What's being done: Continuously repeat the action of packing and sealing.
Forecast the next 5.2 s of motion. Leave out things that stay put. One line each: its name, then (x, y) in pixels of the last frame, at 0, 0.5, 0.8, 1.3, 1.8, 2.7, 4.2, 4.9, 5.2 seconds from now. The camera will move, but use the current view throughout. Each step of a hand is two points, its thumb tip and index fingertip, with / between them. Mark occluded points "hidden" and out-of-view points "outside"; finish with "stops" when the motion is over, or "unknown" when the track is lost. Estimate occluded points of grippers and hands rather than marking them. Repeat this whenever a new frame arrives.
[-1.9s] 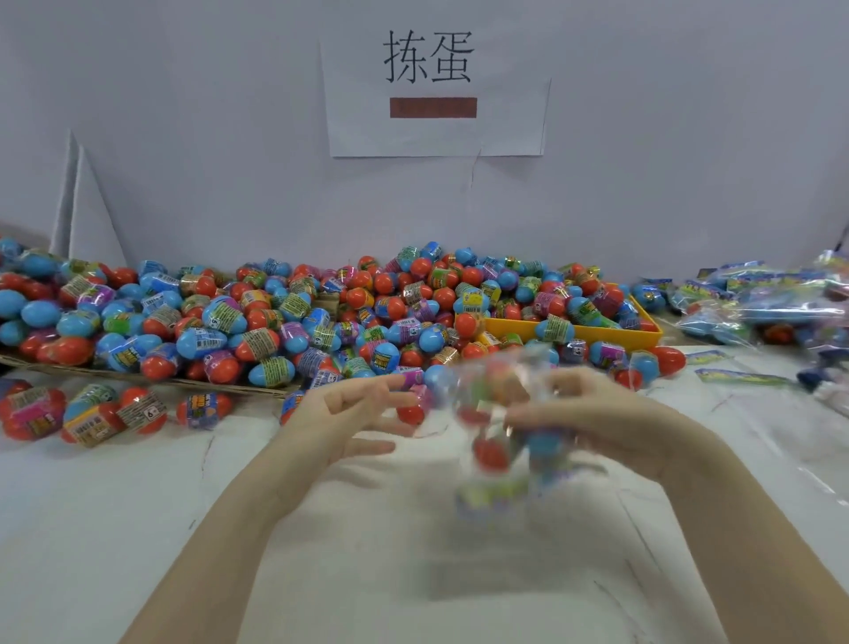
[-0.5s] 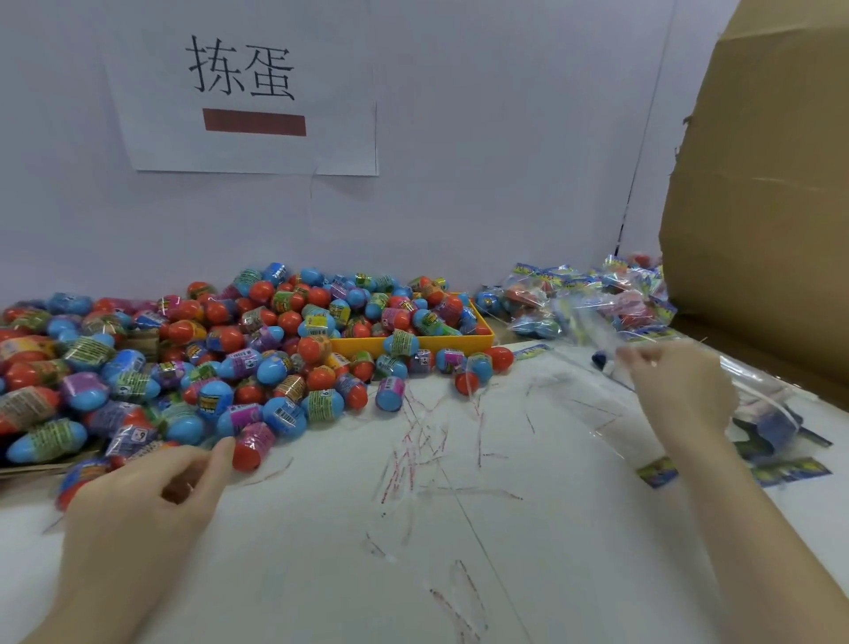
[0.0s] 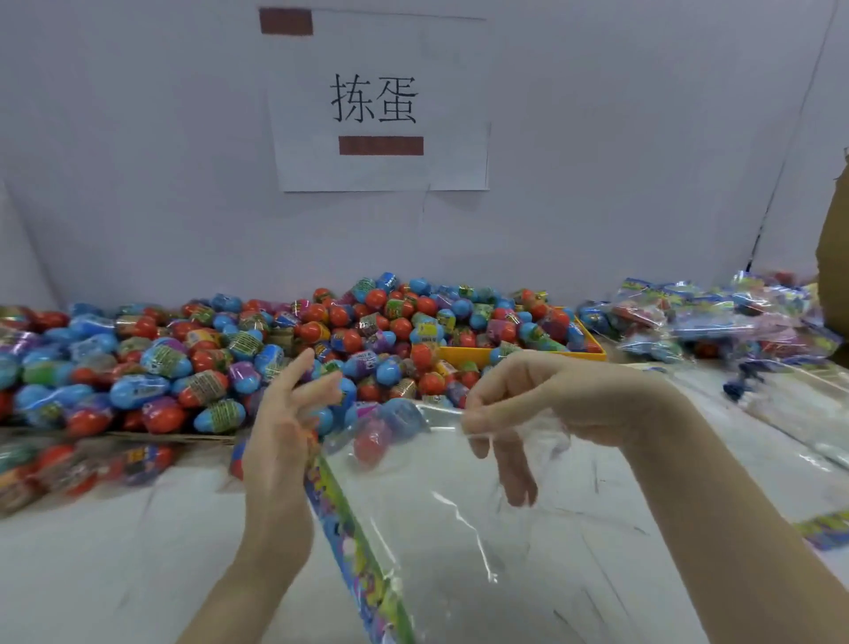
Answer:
clear plastic bag with colorful header: (431, 511) (392, 455) (415, 508) (406, 511) (380, 585) (405, 505) (426, 526) (415, 511) (404, 520)
blue toy egg with blue label: (403, 417) (403, 417) (403, 417) (403, 417) (403, 417) (414, 391) (414, 436) (393, 455) (381, 483)
left hand: (303, 406)/(337, 353) (381, 439)/(383, 438) (396, 422)/(411, 434) (397, 444)/(398, 450) (419, 569)/(437, 563) (403, 441)/(409, 440) (431, 446)/(443, 423) (401, 418)/(420, 402) (424, 428)/(427, 398)
right hand: (455, 423)/(475, 455) (473, 344)/(415, 378) (414, 422)/(408, 424) (413, 425)/(396, 415) (413, 408)/(400, 375) (406, 374)/(411, 369) (405, 399)/(403, 400) (382, 511)/(365, 415) (371, 516)/(370, 453)

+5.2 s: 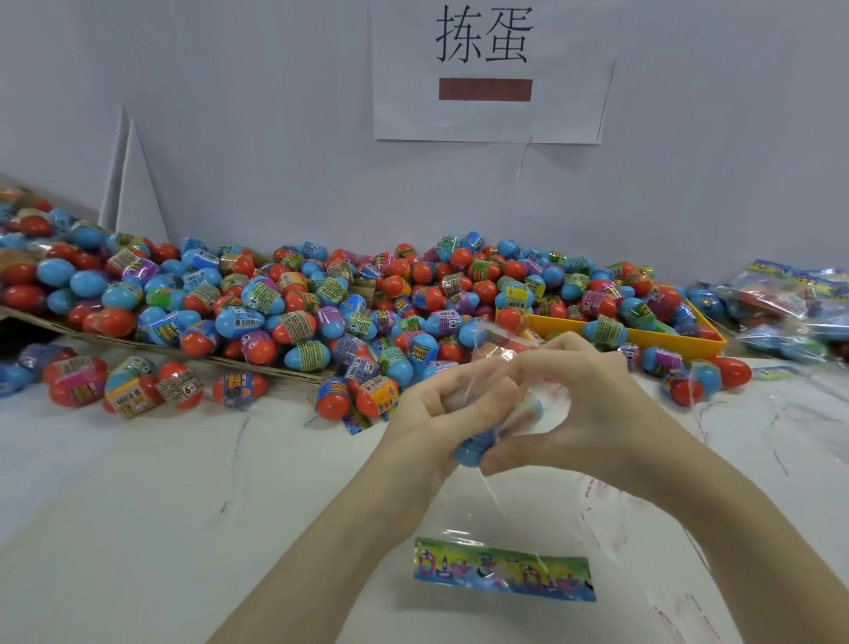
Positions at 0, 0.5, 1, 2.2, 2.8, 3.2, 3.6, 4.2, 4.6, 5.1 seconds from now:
clear plastic bag with colorful header: (504, 485) (477, 477) (476, 475) (515, 495) (505, 504) (511, 485) (564, 573) (475, 406) (482, 395) (504, 407)
blue toy egg with blue label: (476, 442) (449, 493) (445, 491) (486, 511) (479, 523) (481, 502) (523, 596) (453, 433) (457, 419) (479, 436)
blue toy egg with yellow-green label: (525, 410) (525, 410) (574, 326) (518, 376) (526, 488) (536, 468) (604, 622) (508, 399) (498, 398) (520, 416)
red toy egg with pink label: (453, 403) (453, 403) (453, 403) (453, 403) (453, 403) (453, 403) (453, 403) (509, 342) (572, 273) (504, 364)
left hand: (529, 391)/(528, 362) (481, 394)/(480, 365) (491, 416)/(475, 355) (543, 457)/(522, 352) (481, 360)/(525, 370) (536, 515)/(519, 431) outside (509, 446)/(519, 398) (509, 428)/(493, 376) (534, 444)/(517, 403)
right hand: (465, 474)/(468, 410) (548, 316)/(555, 300) (541, 321)/(560, 305) (501, 384)/(501, 343) (481, 422)/(491, 449) (510, 418)/(514, 417) unknown

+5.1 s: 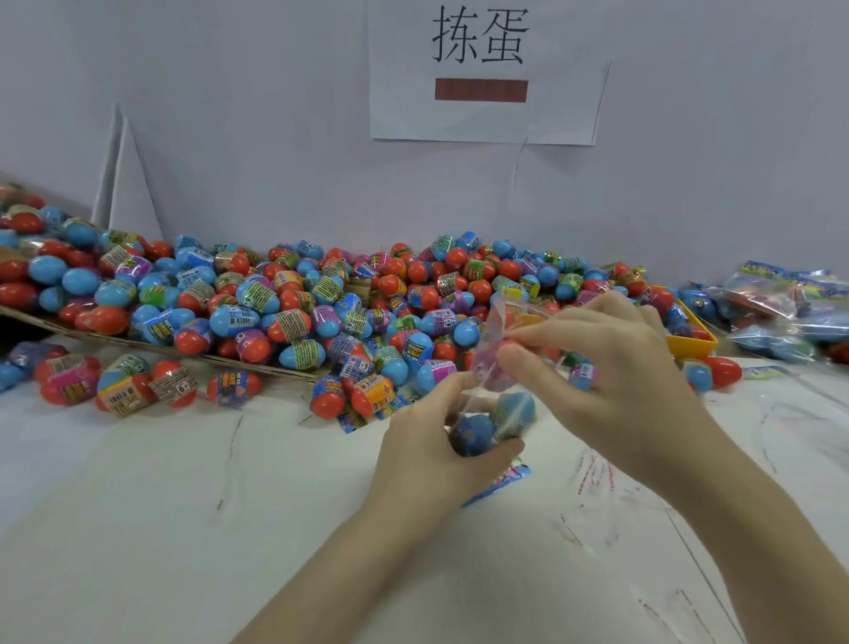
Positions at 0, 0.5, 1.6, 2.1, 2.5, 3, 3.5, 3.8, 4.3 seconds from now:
clear plastic bag with colorful header: (497, 405) (471, 401) (505, 419) (506, 423) (503, 425) (501, 457) (496, 457) (493, 452) (487, 462)
blue toy egg with blue label: (472, 434) (459, 444) hidden hidden hidden (476, 484) (469, 475) (466, 471) (461, 491)
blue toy egg with yellow-green label: (513, 414) (494, 389) (525, 428) (526, 436) (525, 438) (530, 466) (524, 468) (519, 467) (513, 481)
red toy egg with pink label: (497, 363) (447, 379) (480, 412) (482, 416) (482, 418) (484, 424) (472, 410) (464, 408) (462, 439)
blue toy egg with purple label: (582, 376) (582, 376) (577, 284) (540, 347) (531, 367) (537, 413) (522, 413) (522, 406) (510, 418)
left hand: (527, 442)/(511, 401) (517, 418)/(493, 384) (549, 424)/(522, 413) (549, 428)/(532, 407) (545, 439)/(531, 420) (548, 445)/(542, 429) (518, 406)/(535, 399) (515, 408)/(524, 397) (481, 369)/(487, 366)
right hand: (480, 350)/(484, 355) (646, 270)/(632, 268) (579, 314)/(571, 222) (512, 372)/(515, 315) (517, 376)/(517, 340) (505, 365)/(512, 423) (508, 384)/(492, 368) (504, 346)/(513, 304) (501, 423)/(483, 346)

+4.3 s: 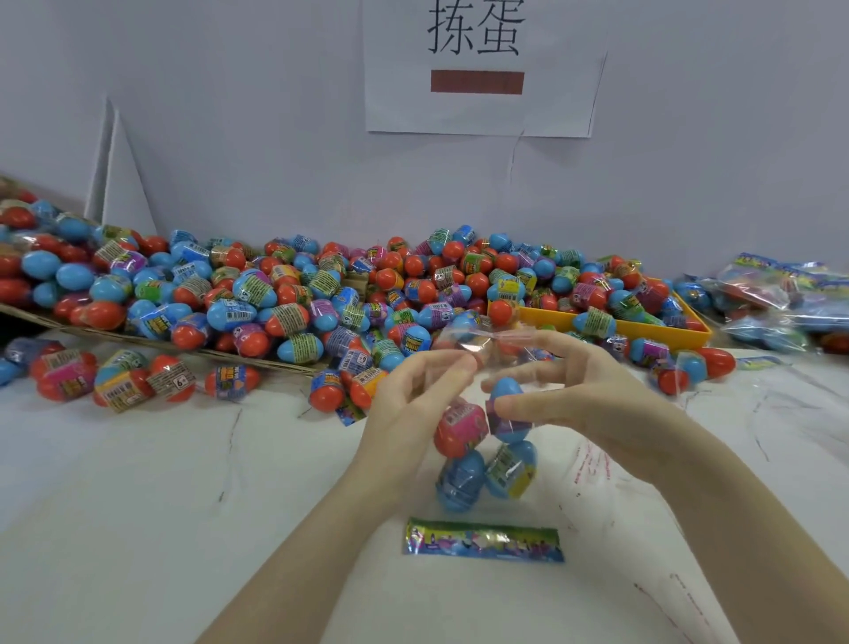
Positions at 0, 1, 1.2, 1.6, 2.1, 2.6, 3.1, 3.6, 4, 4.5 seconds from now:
clear plastic bag with colorful header: (486, 451) (495, 502) (498, 504) (499, 507) (495, 506) (526, 465) (520, 460) (506, 455) (486, 460) (487, 460)
blue toy egg with blue label: (460, 481) (468, 523) (469, 524) (470, 527) (468, 523) (512, 497) (502, 495) (479, 486) (461, 489) (460, 490)
blue toy egg with yellow-green label: (511, 470) (525, 517) (525, 518) (528, 522) (523, 519) (550, 467) (540, 466) (530, 472) (509, 473) (509, 477)
red toy egg with pink label: (460, 429) (477, 463) (481, 464) (481, 468) (484, 464) (503, 443) (493, 443) (475, 434) (459, 438) (459, 440)
blue toy egg with purple label: (508, 409) (525, 452) (524, 453) (527, 456) (520, 455) (537, 412) (527, 410) (524, 412) (502, 415) (503, 418)
thin adhesive backing strip: hidden hidden hidden hidden hidden (628, 330) (589, 313) (592, 320) hidden hidden
left hand: (479, 361)/(485, 358) (467, 358)/(508, 382) (472, 362)/(510, 384) (475, 367)/(509, 395) (501, 362)/(520, 397) (455, 356)/(490, 375) (454, 352)/(491, 368) (428, 340)/(465, 359) (420, 342)/(455, 360) (421, 341)/(457, 358)
right hand: (499, 413)/(481, 338) (488, 364)/(482, 357) (486, 347)/(494, 362) (488, 366)/(491, 363) (493, 368)/(497, 374) (723, 316)/(722, 326) (645, 260)/(564, 243) (623, 298)/(619, 296) (642, 413)/(703, 297) (645, 372)/(665, 290)

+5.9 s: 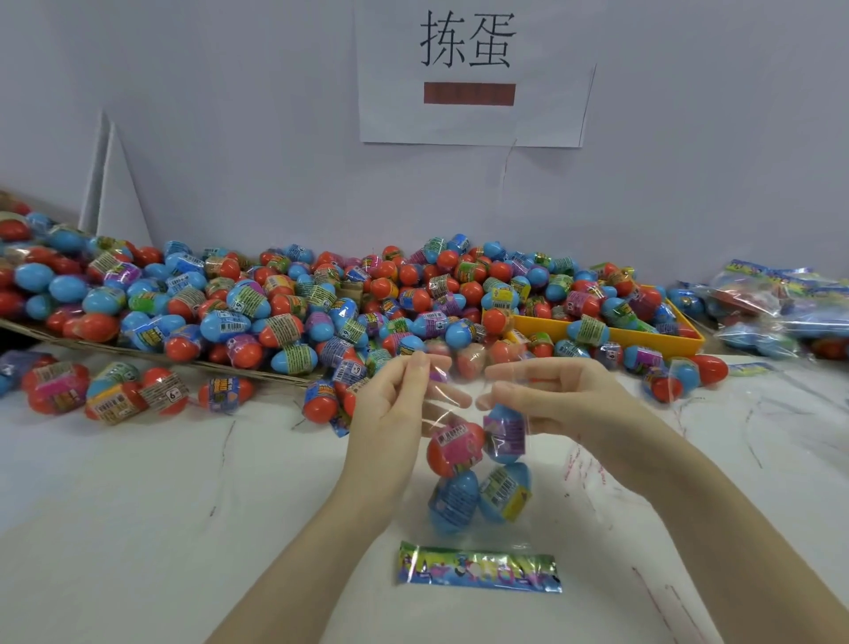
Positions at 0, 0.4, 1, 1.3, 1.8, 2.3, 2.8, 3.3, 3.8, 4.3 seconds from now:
clear plastic bag with colorful header: (480, 471) (481, 473) (475, 460) (469, 452) (462, 433) (461, 436) (463, 431) (467, 442) (478, 440) (472, 449)
blue toy egg with blue label: (454, 501) (454, 494) (450, 483) (443, 476) (438, 459) (437, 462) (438, 458) (442, 470) (455, 466) (446, 480)
blue toy egg with yellow-green label: (504, 493) (506, 491) (499, 478) (492, 474) (486, 457) (485, 462) (485, 454) (490, 463) (502, 459) (494, 474)
red toy egg with pink label: (455, 449) (457, 440) (451, 429) (449, 423) (445, 408) (444, 412) (443, 409) (441, 418) (447, 417) (441, 429)
blue toy egg with purple label: (504, 432) (507, 431) (498, 419) (493, 416) (491, 405) (490, 408) (486, 400) (487, 407) (492, 406) (487, 418)
left hand: (421, 350)/(457, 366) (470, 383)/(472, 405) (445, 377)/(459, 395) (437, 382)/(450, 394) (419, 367)/(435, 383) (422, 369)/(434, 382) (417, 369)/(431, 381) (404, 395)/(410, 385) (436, 396)/(439, 396) (414, 406)/(424, 392)
right hand: (500, 397)/(479, 372) (499, 377)/(479, 370) (496, 374)/(485, 382) (494, 377)/(475, 379) (504, 380)/(480, 376) (494, 376)/(492, 376) (500, 367)/(497, 369) (505, 380)/(500, 376) (513, 375)/(511, 372) (510, 386)/(503, 381)

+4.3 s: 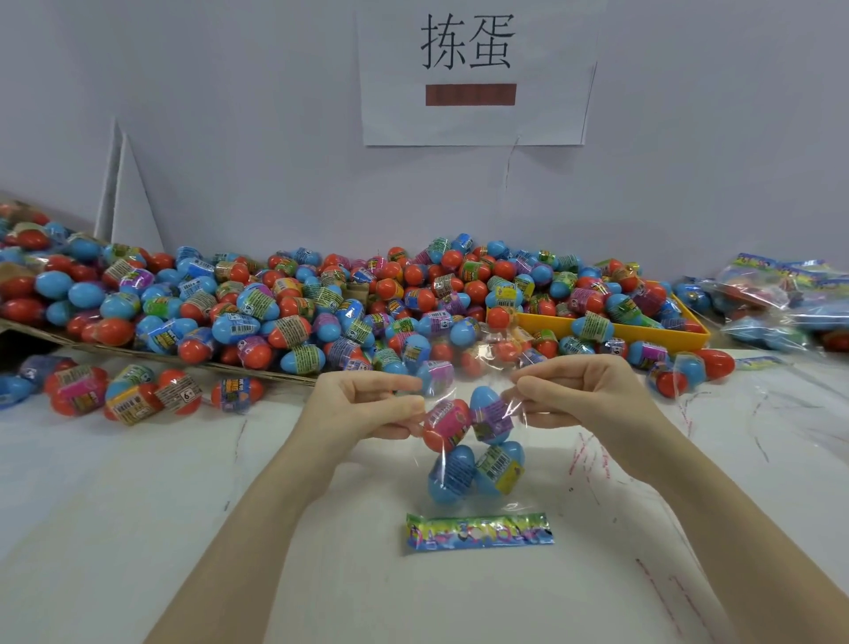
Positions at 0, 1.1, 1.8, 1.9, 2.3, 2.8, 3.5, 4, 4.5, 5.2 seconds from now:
clear plastic bag with colorful header: (476, 445) (471, 463) (471, 479) (473, 480) (470, 485) (472, 481) (465, 463) (474, 452) (642, 271) (840, 249)
blue toy egg with blue label: (451, 475) (447, 482) (445, 493) (449, 492) (445, 493) (446, 490) (439, 470) (446, 464) hidden hidden
blue toy egg with yellow-green label: (499, 469) (496, 477) (494, 485) (498, 483) (495, 489) (496, 488) (489, 468) (496, 457) hidden hidden
red toy egg with pink label: (446, 425) (441, 430) (439, 439) (442, 440) (441, 441) (445, 437) (437, 413) (443, 405) hidden hidden
blue toy egg with purple label: (491, 414) (487, 422) (484, 429) (487, 428) (487, 433) (495, 420) (480, 412) (487, 401) hidden hidden
left hand: (420, 404)/(429, 389) (409, 401)/(424, 386) (411, 444)/(416, 419) (398, 419)/(416, 414) (426, 435)/(421, 411) (429, 434)/(428, 405) (441, 430)/(454, 436) (428, 410)/(458, 428) (394, 355)/(417, 369) (595, 495)/(555, 423)
right hand: (513, 382)/(506, 377) (509, 391)/(504, 391) (516, 402)/(518, 411) (516, 400)/(519, 411) (520, 412)/(515, 423) (465, 452)/(454, 420) (499, 426)/(465, 425) (495, 403)/(465, 419) (623, 307)/(593, 312) (495, 315)/(492, 372)

